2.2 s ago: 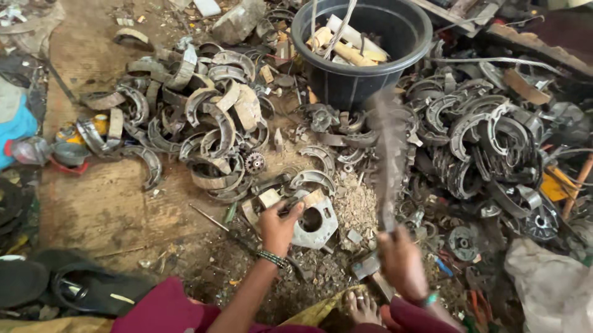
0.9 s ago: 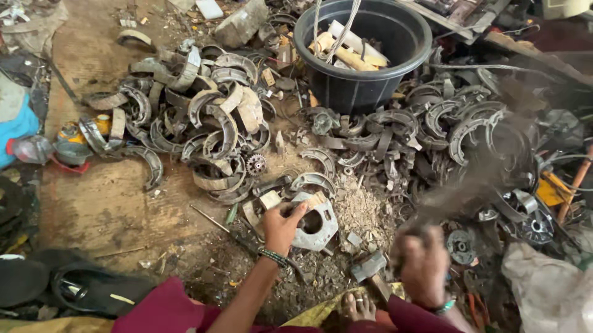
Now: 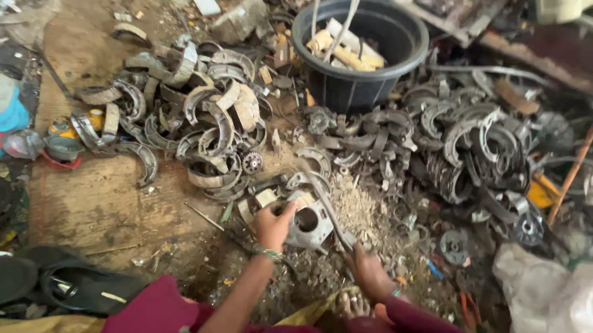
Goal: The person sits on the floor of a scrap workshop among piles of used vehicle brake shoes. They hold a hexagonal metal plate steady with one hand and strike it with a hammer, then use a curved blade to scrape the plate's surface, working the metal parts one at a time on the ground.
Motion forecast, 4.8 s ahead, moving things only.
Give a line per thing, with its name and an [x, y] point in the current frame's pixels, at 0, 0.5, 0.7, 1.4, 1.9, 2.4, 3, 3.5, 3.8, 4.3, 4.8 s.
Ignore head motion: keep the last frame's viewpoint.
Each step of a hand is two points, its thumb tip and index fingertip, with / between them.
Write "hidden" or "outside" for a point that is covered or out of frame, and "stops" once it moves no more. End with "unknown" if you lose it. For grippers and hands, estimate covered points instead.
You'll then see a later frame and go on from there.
long curved metal blade: [327, 207] [451, 208] [344, 202] [349, 181] [330, 198] [328, 202] [368, 181] [523, 253] [325, 200] [323, 204] [509, 245]
left hand: [300, 197]/[298, 199] [305, 203]/[303, 203] [299, 202]/[294, 203] [302, 202]/[297, 204] [304, 202]/[298, 205] [303, 201]/[299, 204] [306, 209]/[302, 209] [303, 202]/[303, 204] stops
right hand: [351, 249]/[353, 250] [382, 246]/[377, 247] [356, 251]/[357, 253] [363, 247]/[364, 242] [350, 248]/[356, 245] [357, 248]/[363, 238] [362, 251]/[362, 248] [433, 251]/[420, 239] [351, 251]/[350, 250] [348, 251]/[352, 247] [416, 251]/[405, 244]

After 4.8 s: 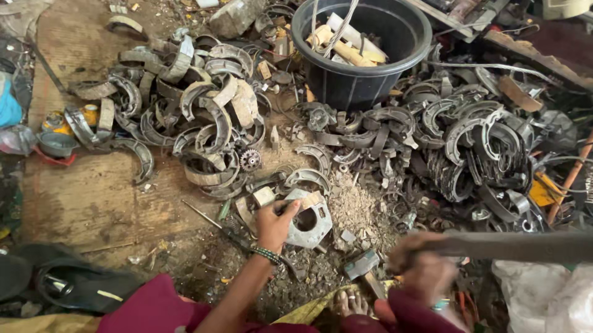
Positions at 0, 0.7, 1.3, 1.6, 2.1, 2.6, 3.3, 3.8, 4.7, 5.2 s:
long curved metal blade: [510, 246] [334, 197] [362, 187] [424, 163] [337, 197] [329, 206] [337, 200] [401, 183] [373, 173] [328, 195]
right hand: [415, 251]/[405, 243] [358, 246]/[363, 235] [363, 247]/[363, 247] [404, 237]/[399, 237] [354, 251]/[356, 246] [353, 249]/[359, 241] [350, 250]/[352, 251] [364, 246]/[365, 243] [371, 232]/[371, 240] [350, 247]/[347, 236]

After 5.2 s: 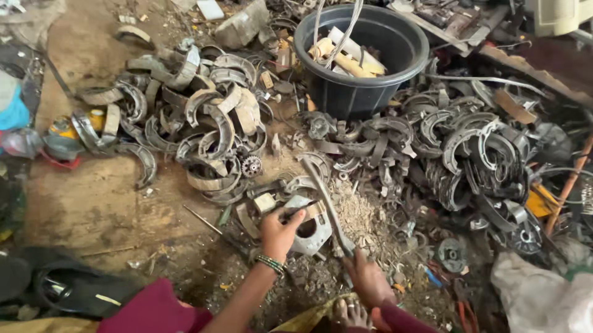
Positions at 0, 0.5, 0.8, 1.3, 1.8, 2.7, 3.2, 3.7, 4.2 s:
long curved metal blade: [328, 203] [376, 191] [417, 167] [356, 207] [333, 205] [328, 225] [323, 227] [505, 281] [519, 244]
brake shoe with tan lining: [305, 212] [303, 211] [300, 210] [299, 207] [299, 211] [291, 222] [297, 221] stops
left hand: [306, 204]/[301, 207] [306, 202]/[303, 206] [303, 203]/[301, 208] [299, 200]/[297, 204] [297, 203]/[294, 206] [292, 206]/[283, 203] [301, 225]/[295, 206] stops
right hand: [349, 256]/[346, 245] [365, 254]/[376, 236] [389, 242]/[386, 239] [355, 252]/[359, 254] [349, 254]/[352, 252] [335, 278]/[341, 275] [333, 278]/[337, 277] [401, 260]/[399, 253] [453, 250]/[434, 241]

